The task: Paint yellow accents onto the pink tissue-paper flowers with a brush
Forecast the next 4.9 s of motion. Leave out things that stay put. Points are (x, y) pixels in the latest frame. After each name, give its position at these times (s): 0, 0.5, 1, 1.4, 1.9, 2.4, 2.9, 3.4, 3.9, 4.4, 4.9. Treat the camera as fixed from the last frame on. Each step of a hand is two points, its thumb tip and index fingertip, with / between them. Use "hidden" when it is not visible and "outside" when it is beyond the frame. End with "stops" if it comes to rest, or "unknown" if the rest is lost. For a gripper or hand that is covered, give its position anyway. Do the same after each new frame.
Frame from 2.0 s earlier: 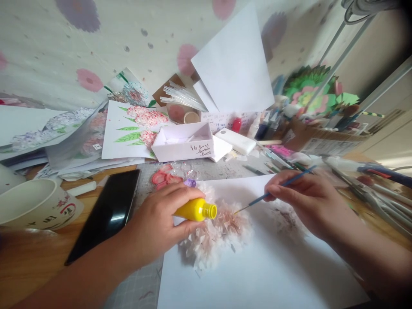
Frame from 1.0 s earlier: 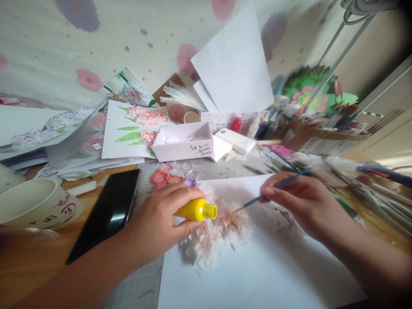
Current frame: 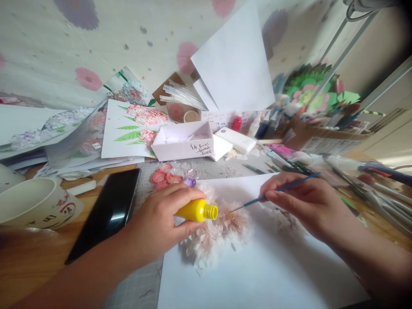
thin blue paintbrush: (273, 193) (276, 193) (280, 189) (279, 189) (279, 190) (279, 192) (281, 192) (281, 193) (292, 208) (274, 202) (293, 193)
right hand: (261, 192)/(263, 199) (264, 192)/(272, 210) (268, 189)/(269, 198) (265, 188)/(267, 196) (266, 188)/(268, 197) (265, 189)/(267, 198) (270, 189)/(271, 198) (267, 192)/(268, 200) (271, 214)/(275, 216) (263, 204)/(264, 210) (282, 192)/(284, 197)

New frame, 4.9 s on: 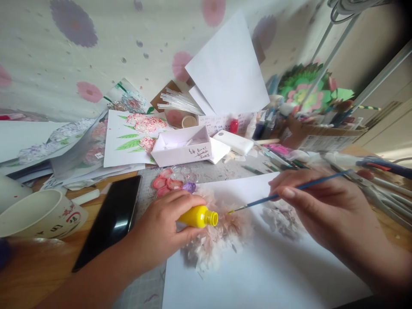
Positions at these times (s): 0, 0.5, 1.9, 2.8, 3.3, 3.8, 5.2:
small yellow paint bottle: (197, 216) (196, 217) (193, 214) (189, 212) stops
thin blue paintbrush: (286, 192) (279, 194) (287, 187) (278, 185) (274, 183) (270, 183) (277, 182)
left hand: (200, 224)/(205, 207) (199, 224)/(204, 207) (202, 222)/(201, 206) (198, 219)/(197, 203) (200, 219)/(196, 203) stops
right hand: (276, 192)/(279, 197) (262, 198)/(269, 203) (269, 187)/(275, 196) (268, 181)/(272, 191) (265, 179)/(270, 191) (261, 178)/(267, 190) (266, 180)/(272, 191)

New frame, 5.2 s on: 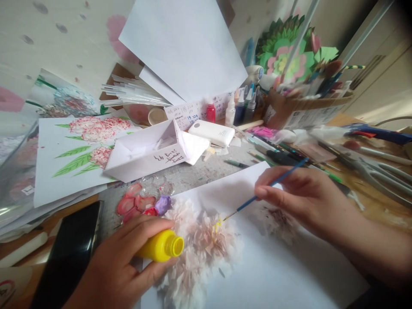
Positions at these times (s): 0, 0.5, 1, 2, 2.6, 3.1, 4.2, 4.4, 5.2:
small yellow paint bottle: (160, 245) (161, 246) (162, 245) (162, 247) (163, 247) (163, 247) (169, 248) (170, 247) (167, 253)
thin blue paintbrush: (261, 191) (260, 198) (264, 201) (259, 208) (260, 208) (260, 207) (275, 283) hidden (293, 304)
left hand: (173, 252)/(167, 229) (174, 250)/(170, 229) (175, 252)/(172, 228) (175, 251)/(173, 229) (175, 251)/(172, 229) (176, 252)/(173, 228) (177, 259)/(176, 233) (180, 260)/(178, 231) (178, 271)/(180, 239)
right hand: (247, 194)/(256, 200) (248, 202)/(255, 204) (251, 205)/(257, 209) (246, 216)/(253, 216) (245, 214)/(253, 216) (247, 214)/(254, 214) (238, 292)/(237, 296) (236, 298)/(236, 308) (263, 303)/outside

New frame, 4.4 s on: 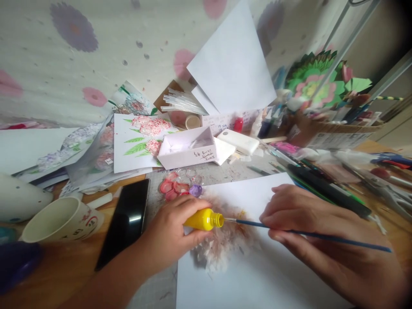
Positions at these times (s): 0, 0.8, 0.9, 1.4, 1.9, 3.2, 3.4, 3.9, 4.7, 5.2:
thin blue paintbrush: (303, 233) (306, 239) (306, 237) (311, 206) (297, 207) (299, 205) (300, 208) (299, 209) (299, 209) (300, 215)
right hand: (269, 232)/(270, 234) (285, 242)/(274, 244) (287, 243)/(281, 246) (295, 212)/(297, 209) (283, 211)/(286, 212) (285, 211)/(287, 211) (284, 212)/(287, 211) (288, 216)/(291, 216) (284, 214)/(287, 214) (287, 224)/(291, 221)

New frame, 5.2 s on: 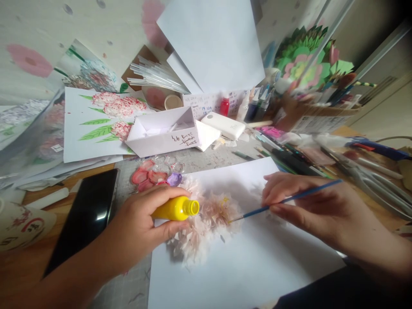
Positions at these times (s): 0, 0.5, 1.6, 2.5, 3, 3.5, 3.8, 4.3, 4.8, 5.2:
thin blue paintbrush: (283, 201) (289, 196) (286, 198) (286, 198) (285, 193) (286, 189) (284, 188) (280, 189) stops
right hand: (269, 211)/(274, 208) (274, 204)/(278, 202) (272, 206)/(272, 203) (273, 205)/(276, 206) (271, 198)/(275, 201) (270, 195)/(273, 198) (269, 195)/(272, 200) (265, 194)/(273, 206) (263, 194)/(274, 207) (263, 194)/(267, 199)

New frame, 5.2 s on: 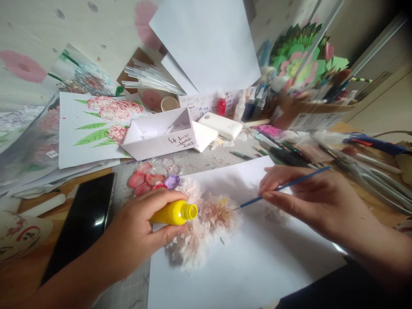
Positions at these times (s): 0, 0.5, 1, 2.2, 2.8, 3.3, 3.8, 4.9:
thin blue paintbrush: (278, 190) (282, 187) (280, 189) (275, 183) (273, 184) (277, 187) (276, 187) (283, 183)
right hand: (260, 195)/(265, 199) (263, 193)/(268, 198) (264, 193)/(267, 197) (259, 189)/(264, 189) (257, 190)/(263, 190) (259, 192)/(266, 195) (258, 195)/(263, 194) (268, 185)/(271, 191)

